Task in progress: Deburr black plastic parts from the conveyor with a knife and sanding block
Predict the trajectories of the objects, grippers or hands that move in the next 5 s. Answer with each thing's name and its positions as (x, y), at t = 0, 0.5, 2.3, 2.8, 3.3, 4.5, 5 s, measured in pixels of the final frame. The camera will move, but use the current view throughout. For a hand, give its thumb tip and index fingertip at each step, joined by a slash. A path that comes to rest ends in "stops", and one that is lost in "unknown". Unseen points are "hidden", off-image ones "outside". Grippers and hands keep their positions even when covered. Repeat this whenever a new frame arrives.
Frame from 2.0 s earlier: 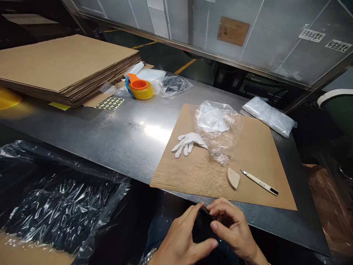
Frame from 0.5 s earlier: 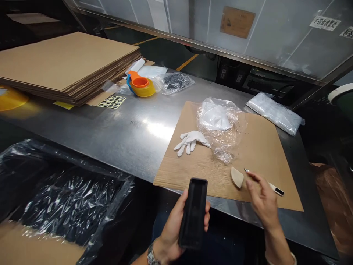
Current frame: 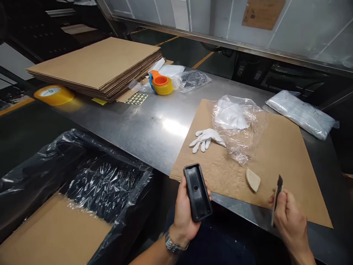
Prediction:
black plastic housing: (197, 192) (192, 192) (175, 198) (174, 199) (177, 196) (188, 195) (192, 195)
utility knife: (276, 201) (212, 242) hidden (202, 239) (205, 235) (225, 231) (227, 227)
left hand: (188, 177)/(204, 180) (181, 177)/(201, 180) (158, 199)/(162, 174) (152, 205)/(158, 178) (160, 195)/(165, 174) (176, 182)/(196, 183) (183, 178)/(201, 185)
right hand: (276, 195)/(270, 197) (208, 233)/(207, 260) unknown

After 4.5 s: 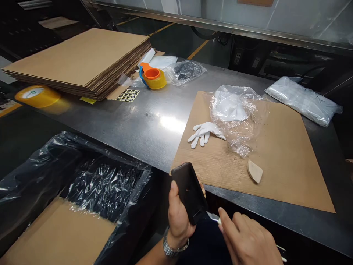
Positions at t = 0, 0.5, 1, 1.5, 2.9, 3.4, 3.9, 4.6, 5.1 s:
black plastic housing: (189, 192) (194, 192) (195, 191) (197, 191) (221, 227) (221, 223) (215, 206) (237, 213) (233, 215)
utility knife: (229, 226) (231, 223) (230, 224) (228, 250) (290, 190) stops
left hand: (175, 179)/(197, 179) (182, 175)/(202, 180) unknown
right hand: (224, 225)/(220, 211) (229, 221)/(223, 214) (227, 223)/(223, 220) (225, 230)/(220, 257) (230, 189)/(222, 188) (235, 190)/(225, 186) (233, 223)/(228, 189) (237, 191)/(230, 191) (233, 193)/(227, 180)

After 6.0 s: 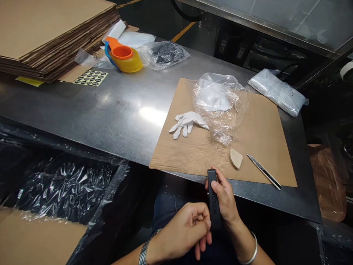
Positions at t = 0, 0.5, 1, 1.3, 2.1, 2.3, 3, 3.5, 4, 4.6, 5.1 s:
left hand: (215, 222)/(209, 229) (211, 222)/(210, 231) (216, 226)/(209, 230) (217, 226)/(208, 232) (219, 218)/(212, 234) (217, 216)/(211, 233) (214, 219)/(212, 237) (218, 217)/(213, 227) (217, 233)/(219, 217) (213, 230)/(222, 219) (211, 228)/(218, 236)
right hand: (213, 180)/(210, 166) (210, 181)/(209, 168) (211, 181)/(206, 170) (209, 182)/(205, 171) (210, 183)/(206, 170) (209, 183)/(206, 169) (209, 184)/(205, 170) (217, 177)/(206, 179) (221, 175)/(211, 181) (219, 175)/(211, 180) (218, 174)/(211, 178)

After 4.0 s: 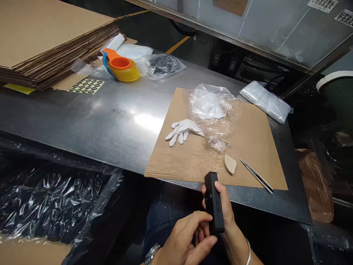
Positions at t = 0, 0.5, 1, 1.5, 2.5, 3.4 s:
left hand: (213, 239)/(214, 222) (209, 236)/(217, 224) (207, 234)/(213, 241) (206, 231)/(208, 228) (208, 216)/(206, 211) (206, 209)/(209, 210)
right hand: (216, 181)/(207, 187) (214, 181)/(206, 186) (213, 179)/(207, 184) (215, 179)/(209, 175) (217, 182)/(219, 168) (213, 183)/(216, 168)

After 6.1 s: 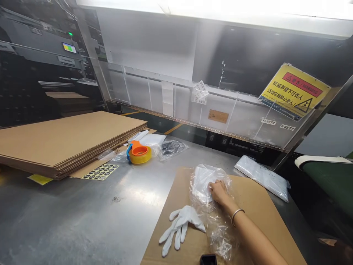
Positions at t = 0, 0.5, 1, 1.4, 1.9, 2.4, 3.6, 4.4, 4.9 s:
black plastic housing: (208, 261) (208, 261) (208, 261) (208, 261) (208, 261) (208, 261) (208, 261) outside outside
small clear plastic bag: hidden hidden (217, 213) (225, 262) outside outside outside outside outside
right hand: (207, 188)/(208, 184) (207, 185)/(207, 181) (224, 202)/(222, 211) (239, 224)/(226, 235) (243, 248)/(222, 256) outside outside outside outside

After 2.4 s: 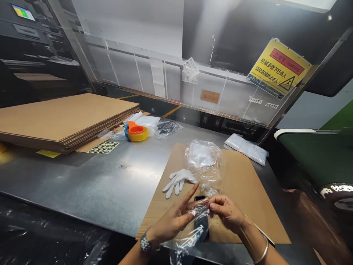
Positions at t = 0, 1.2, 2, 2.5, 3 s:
black plastic housing: (201, 219) (201, 219) (204, 218) (186, 264) (186, 250)
small clear plastic bag: (190, 234) (185, 226) (171, 211) (174, 216) (171, 215)
left hand: (199, 213)/(199, 183) (178, 227)/(177, 230) (160, 222)/(166, 215) (173, 228)/(174, 239) (166, 232)/(171, 231)
right hand: (209, 206)/(206, 212) (194, 225)/(190, 231) (202, 218)/(206, 222) (183, 251)/outside (189, 242)/(193, 259)

